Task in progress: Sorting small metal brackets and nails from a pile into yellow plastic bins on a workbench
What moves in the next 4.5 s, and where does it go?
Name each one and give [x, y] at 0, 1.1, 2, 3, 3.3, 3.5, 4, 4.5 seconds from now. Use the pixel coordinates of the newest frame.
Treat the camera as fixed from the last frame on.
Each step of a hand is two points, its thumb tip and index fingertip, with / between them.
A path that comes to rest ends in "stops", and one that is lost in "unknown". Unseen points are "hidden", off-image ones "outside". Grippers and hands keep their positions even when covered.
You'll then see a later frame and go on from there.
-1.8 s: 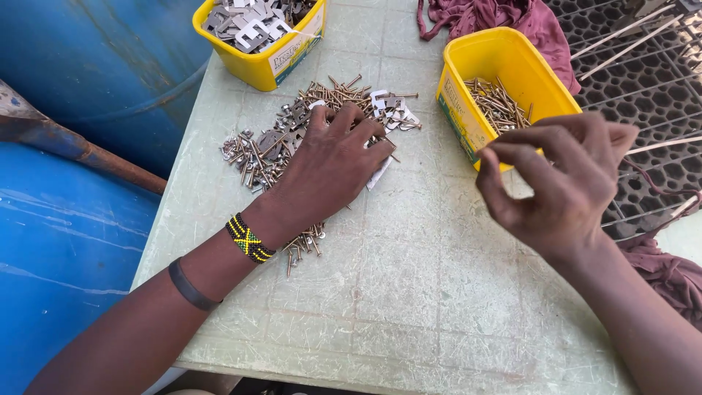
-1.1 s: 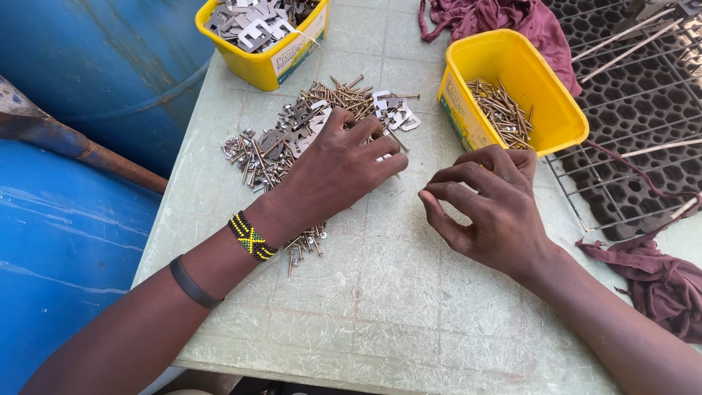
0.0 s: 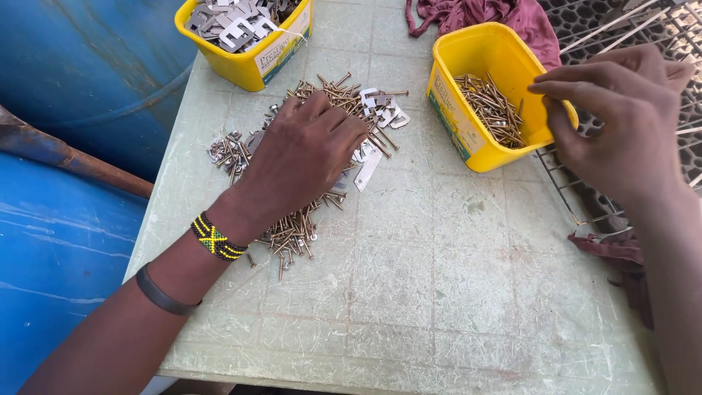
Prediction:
flat metal strip bracket: [367, 169] [367, 169] [367, 169] [372, 202] [376, 200] [377, 199] [384, 190] hidden
left hand: [367, 133]/[357, 132] [360, 128]/[356, 131] [383, 153]/[386, 149] [375, 182]/[368, 185] [366, 173]/[363, 183] [368, 172]/[362, 184] [372, 173]/[386, 172] [363, 138]/[361, 132]
right hand: [547, 97]/[541, 88] [420, 188]/[403, 182] [479, 122]/[478, 113] [391, 217]/[383, 186] [394, 208]/[387, 180] [396, 203]/[393, 188] [396, 187]/[399, 181] [422, 173]/[414, 159]

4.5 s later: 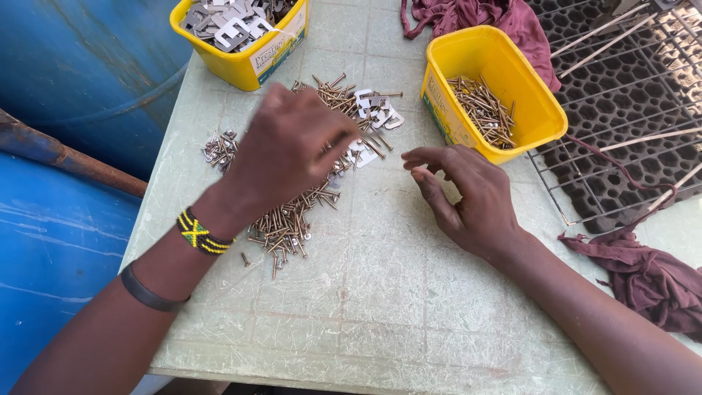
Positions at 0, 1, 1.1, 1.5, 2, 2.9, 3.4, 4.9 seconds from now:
brass nail: hidden hidden hidden hidden hidden hidden [391, 139] [509, 92]
left hand: [358, 138]/[356, 132] [316, 44]/[329, 38] [363, 107]/[376, 110] [380, 135]/[377, 143] [434, 142]/[440, 115] [361, 143]/[371, 144] [379, 217]/[373, 198] [366, 147]/[359, 139]
right hand: [416, 174]/[408, 159] [407, 188]/[401, 184] [405, 185]/[403, 180] [404, 181]/[400, 175] [442, 148]/[437, 135] [458, 154]/[450, 148] [426, 187]/[406, 190] [528, 90]/[533, 92]

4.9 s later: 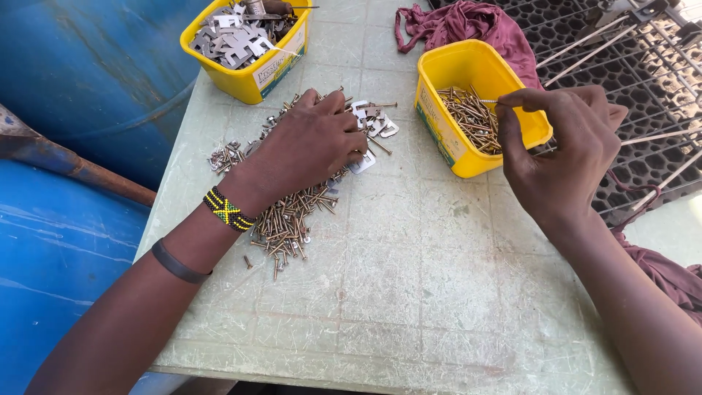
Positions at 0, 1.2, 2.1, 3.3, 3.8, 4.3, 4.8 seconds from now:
left hand: [359, 156]/[352, 148] [384, 155]/[384, 147] [389, 169]/[384, 161] [267, 15]/[281, 9] [246, 17]/[260, 18] [370, 132]/[367, 124] [364, 138]/[368, 142]
right hand: [505, 100]/[509, 101] [478, 124]/[475, 124] [415, 178]/[413, 165] [409, 190]/[401, 176] [398, 205]/[393, 195] [400, 198]/[391, 193] [395, 199]/[388, 190]

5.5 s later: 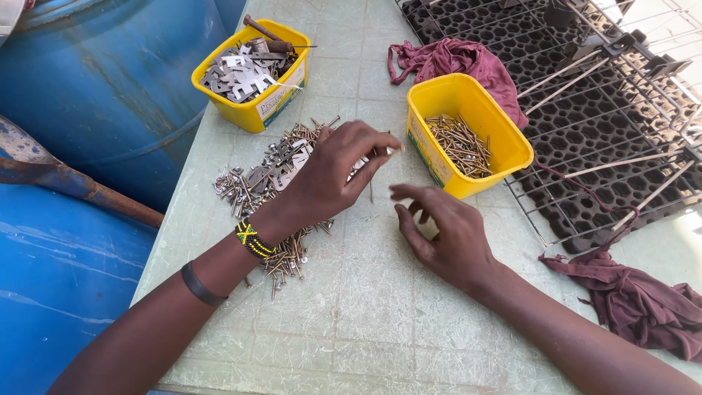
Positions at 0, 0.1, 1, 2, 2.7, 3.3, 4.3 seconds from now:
brass nail: [393, 149] [399, 145] [425, 176] hidden hidden hidden hidden
brass nail: [371, 191] [371, 191] [371, 191] [420, 212] hidden hidden hidden
left hand: [388, 158]/[397, 147] [390, 158]/[399, 145] [398, 191]/[405, 183] [397, 223]/[415, 217] [375, 155]/[380, 148] [374, 155]/[378, 145] [355, 191]/[346, 177]
right hand: [398, 208]/[390, 188] [399, 207]/[400, 174] [413, 193]/[410, 191] [486, 146]/[491, 179] [408, 229]/[408, 223] [430, 174]/[420, 157] [486, 131]/[491, 106]

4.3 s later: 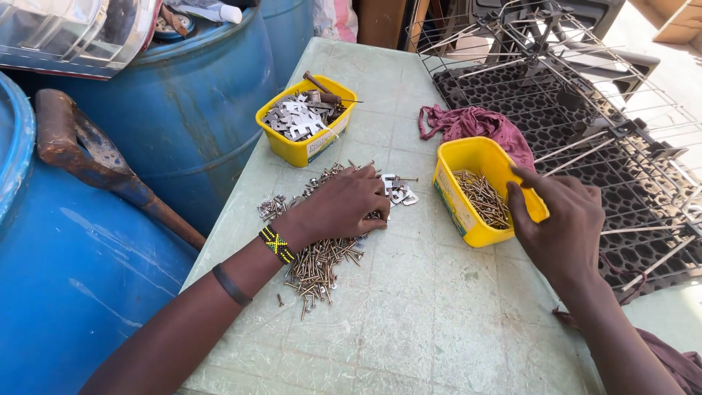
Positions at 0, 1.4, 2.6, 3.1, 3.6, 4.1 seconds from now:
left hand: [384, 228]/[378, 215] [380, 225]/[376, 217] [295, 118]/[302, 115] [368, 164]/[375, 155] [379, 179]/[383, 173] [382, 183]/[383, 181]
right hand: [509, 188]/[515, 168] [467, 226]/[462, 220] [404, 276]/[395, 267] [391, 228]/[400, 217] [391, 213]/[392, 209] [387, 214]/[390, 212]

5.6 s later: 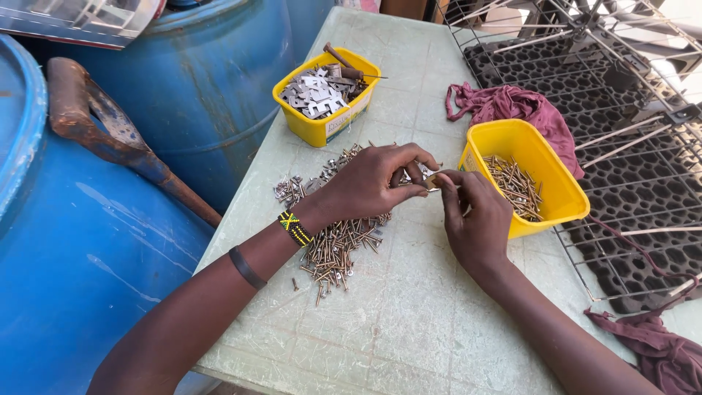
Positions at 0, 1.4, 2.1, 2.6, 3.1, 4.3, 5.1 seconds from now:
brass nail: hidden hidden [428, 206] [576, 147] hidden hidden hidden
left hand: [427, 192]/[435, 167] [395, 189]/[399, 183] [419, 201]/[418, 199] [401, 211]/[395, 199] [387, 208]/[395, 214] [391, 184]/[404, 188] [413, 206]/[424, 208]
right hand: [443, 177]/[442, 183] [423, 195]/[416, 174] [437, 207]/[442, 205] [579, 168]/[578, 172] [481, 218]/[470, 221] [536, 174]/[541, 177] [437, 233]/[447, 220]

